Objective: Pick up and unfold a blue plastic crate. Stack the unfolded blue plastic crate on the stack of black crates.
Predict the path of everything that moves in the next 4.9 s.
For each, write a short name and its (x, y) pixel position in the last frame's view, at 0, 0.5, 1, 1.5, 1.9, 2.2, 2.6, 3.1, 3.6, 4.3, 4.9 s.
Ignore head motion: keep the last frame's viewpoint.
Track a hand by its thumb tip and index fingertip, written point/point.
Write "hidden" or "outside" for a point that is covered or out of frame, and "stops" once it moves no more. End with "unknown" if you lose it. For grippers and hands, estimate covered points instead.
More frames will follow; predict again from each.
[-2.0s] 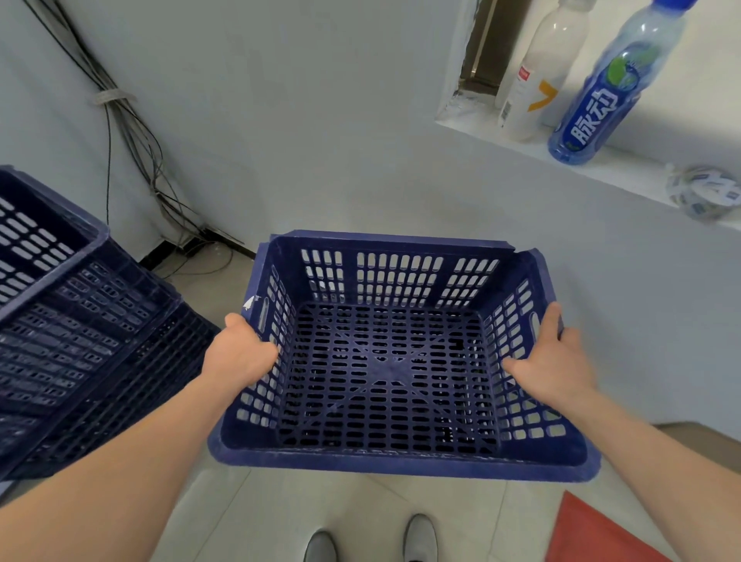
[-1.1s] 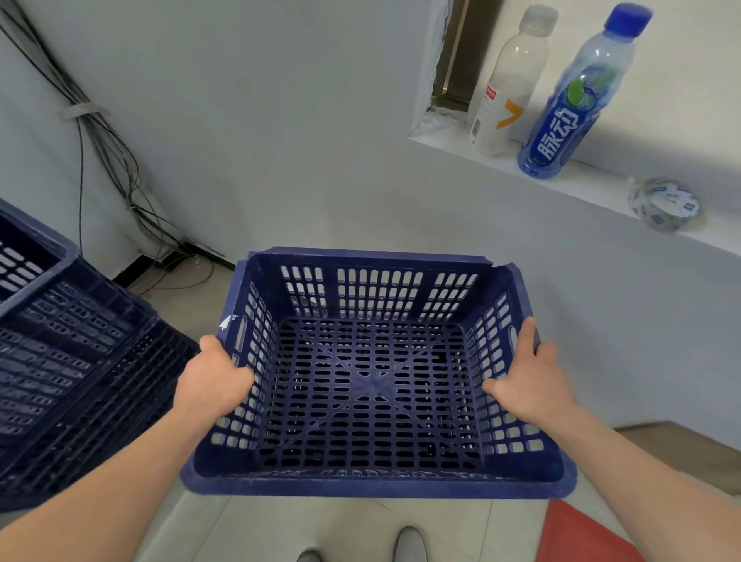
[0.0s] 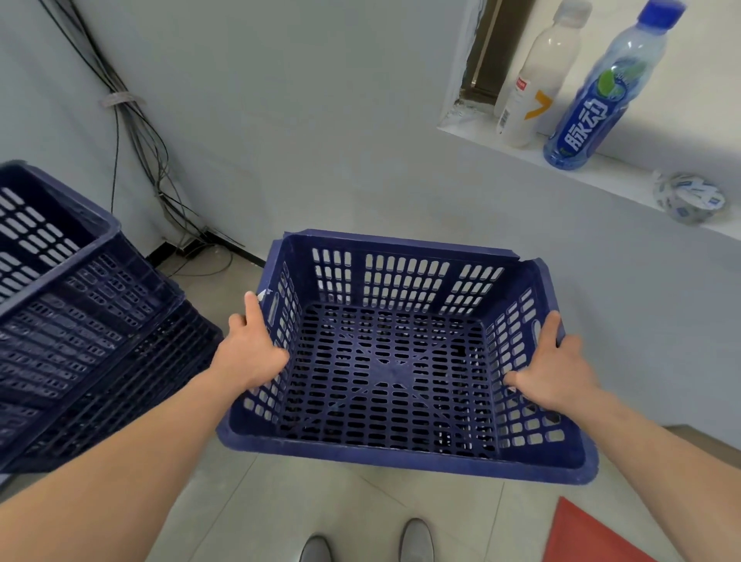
blue plastic crate with chipped rim: (396, 360) (298, 334) stops
stack of blue plastic crates: (75, 324) (75, 324) (75, 324) (75, 324) (75, 324) (75, 324) (75, 324) (47, 325) (48, 330) (41, 348) (42, 366)
left hand: (283, 349)/(254, 291) (262, 341)/(232, 267) (72, 324)/outside outside outside outside outside outside outside outside outside
right hand: (503, 373)/(554, 308) (440, 326)/(485, 262) (282, 240)/(333, 148) outside/(51, 127) outside outside outside (40, 229)/(68, 193) (74, 249)/(67, 191) (72, 319)/(87, 257) (69, 382)/(101, 318)

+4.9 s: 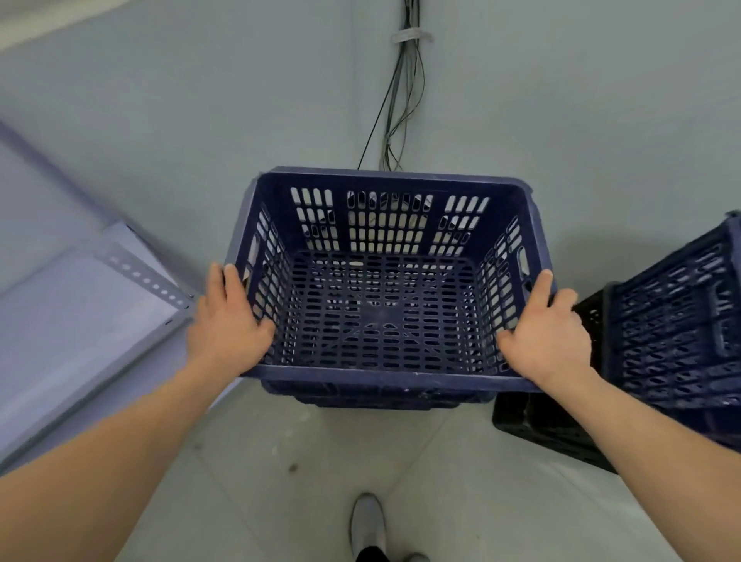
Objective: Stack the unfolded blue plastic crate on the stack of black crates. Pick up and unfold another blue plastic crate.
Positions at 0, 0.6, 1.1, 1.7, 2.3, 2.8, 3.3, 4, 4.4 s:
blue plastic crate with chipped rim: (683, 330) (683, 330) (683, 330) (683, 330) (683, 330) (683, 330) (683, 330) (683, 330) outside
stack of blue plastic crates: (380, 299) (378, 307) (367, 329) (370, 349) (367, 355) (512, 377) stops
left hand: (266, 320)/(231, 268) (254, 323)/(221, 274) (232, 316)/(217, 257) (236, 313)/(233, 248) (239, 320)/(234, 255) (264, 346)/(261, 257) (434, 404)/(413, 276) outside outside
right hand: (499, 330)/(547, 273) (495, 338)/(544, 285) (463, 412)/(539, 377) (445, 465)/(535, 450) (422, 475)/(517, 442) (438, 501)/(566, 447) outside outside outside

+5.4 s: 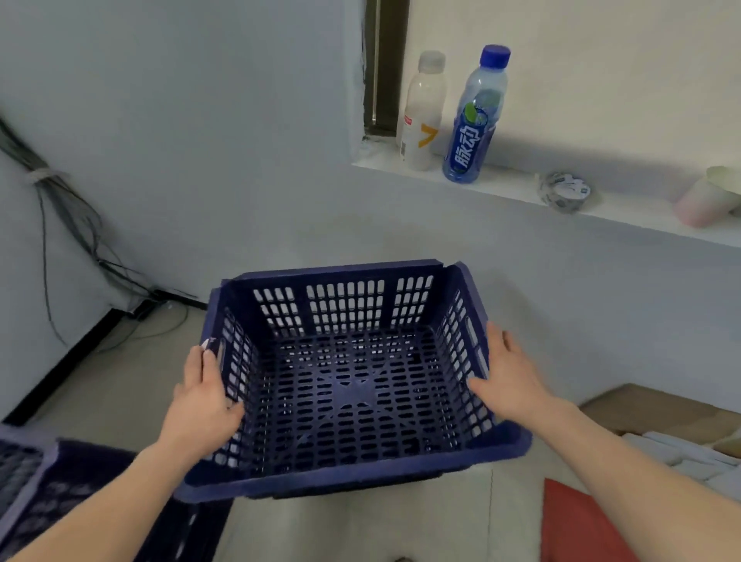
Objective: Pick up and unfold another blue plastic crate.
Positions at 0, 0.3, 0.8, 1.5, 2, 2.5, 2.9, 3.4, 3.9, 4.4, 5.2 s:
blue plastic crate with chipped rim: (353, 382) (353, 381) (350, 384) (341, 417) (333, 425) (329, 465) (338, 486) (312, 523) (300, 542) outside outside
stack of black plastic crates: (359, 488) (358, 492) (356, 500) hidden hidden outside outside outside outside outside outside
left hand: (241, 402)/(208, 350) (235, 411)/(207, 355) (225, 441)/(194, 384) (215, 527)/(151, 486) (198, 526)/(141, 480) (153, 539)/(126, 473) (155, 550)/(134, 473) outside outside outside outside
right hand: (464, 377)/(484, 318) (461, 376)/(483, 321) (458, 383)/(474, 321) (441, 393)/(442, 319) (442, 417)/(451, 344) (444, 533)/(482, 456) outside/(498, 512) outside/(472, 503) outside/(456, 504) outside outside

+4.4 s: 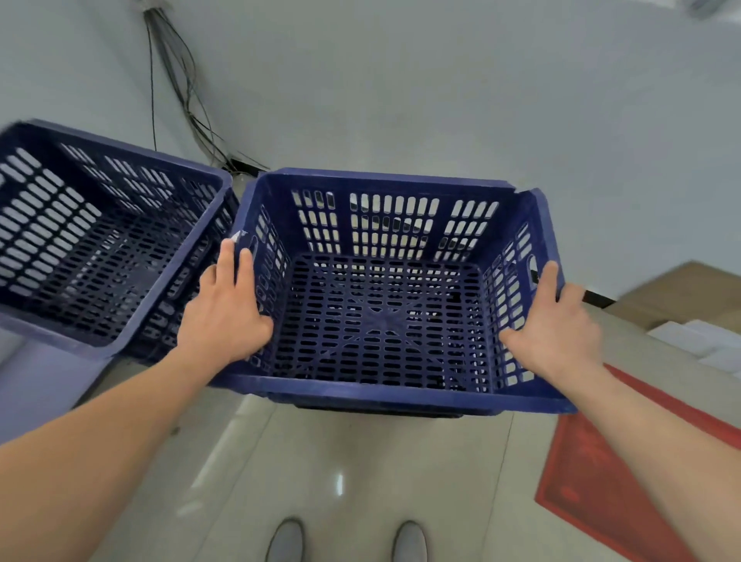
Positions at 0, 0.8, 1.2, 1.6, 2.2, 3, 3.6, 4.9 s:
blue plastic crate with chipped rim: (388, 301) (366, 332) (357, 337) (354, 341) (354, 345) (358, 359) stops
stack of black plastic crates: (376, 411) (340, 433) (340, 438) (344, 439) stops
left hand: (262, 314)/(242, 250) (240, 313)/(240, 245) (228, 329)/(222, 261) (221, 338)/(213, 267) (226, 336)/(219, 264) (176, 441)/(190, 358) (116, 493)/(128, 387) (112, 411)/(133, 341)
right hand: (501, 330)/(553, 263) (476, 405)/(554, 352) (469, 403)/(546, 348) (465, 405)/(539, 346) (462, 422)/(539, 363) (386, 460)/(444, 385) (366, 468)/(415, 385) (289, 509)/(355, 450)

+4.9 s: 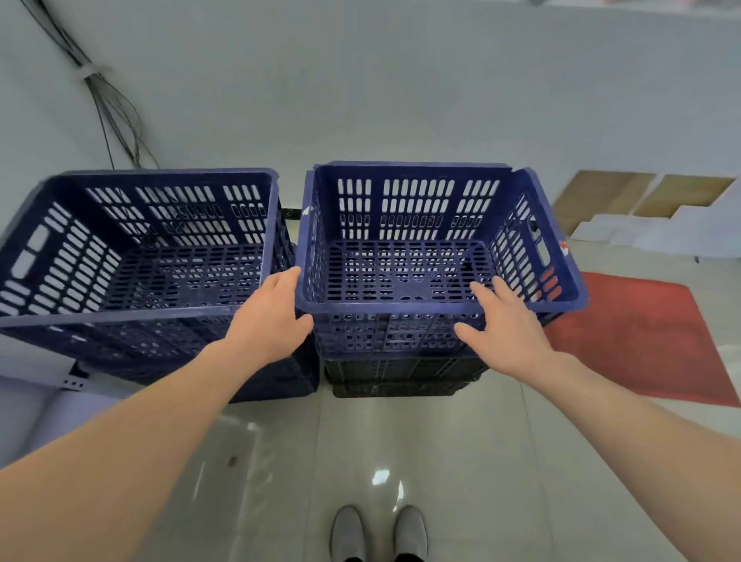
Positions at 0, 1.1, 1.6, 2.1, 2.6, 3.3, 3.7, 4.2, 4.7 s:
blue plastic crate with chipped rim: (423, 261) (423, 276) (429, 270) (428, 269) (421, 288) (421, 282) (423, 271) (425, 257) (425, 257)
left hand: (308, 313)/(298, 268) (357, 349)/(325, 333) (337, 335)/(307, 324) (333, 334)/(315, 325) (347, 365)/(333, 354) (357, 378)/(326, 354) (352, 373)/(324, 357) (342, 379)/(327, 367) (337, 395)/(311, 372)
right hand: (454, 323)/(473, 280) (502, 346)/(520, 337) (525, 330)/(514, 330) (521, 338)/(513, 335) (474, 368)/(478, 357) (466, 377)/(476, 365) (471, 376)/(477, 369) (454, 374)/(464, 378) (421, 375)/(443, 370)

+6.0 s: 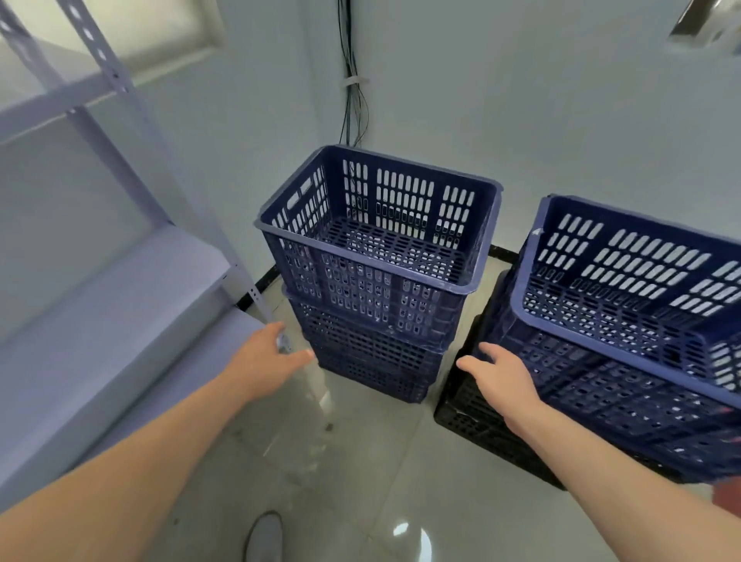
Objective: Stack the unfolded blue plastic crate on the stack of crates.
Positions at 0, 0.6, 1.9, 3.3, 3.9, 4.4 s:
stack of blue plastic crates: (376, 272) (376, 272) (396, 270) (403, 277) (403, 280) (397, 281)
left hand: (313, 347)/(283, 318) (270, 294)/(257, 281) (285, 271)/(287, 276) (322, 350)/(306, 326) (322, 353)/(306, 329) (320, 352)/(300, 330)
right hand: (459, 355)/(481, 336) (407, 332)/(445, 339) (436, 330)/(443, 334) (397, 384)/(425, 379) (399, 383)/(426, 381) (397, 385)/(420, 388)

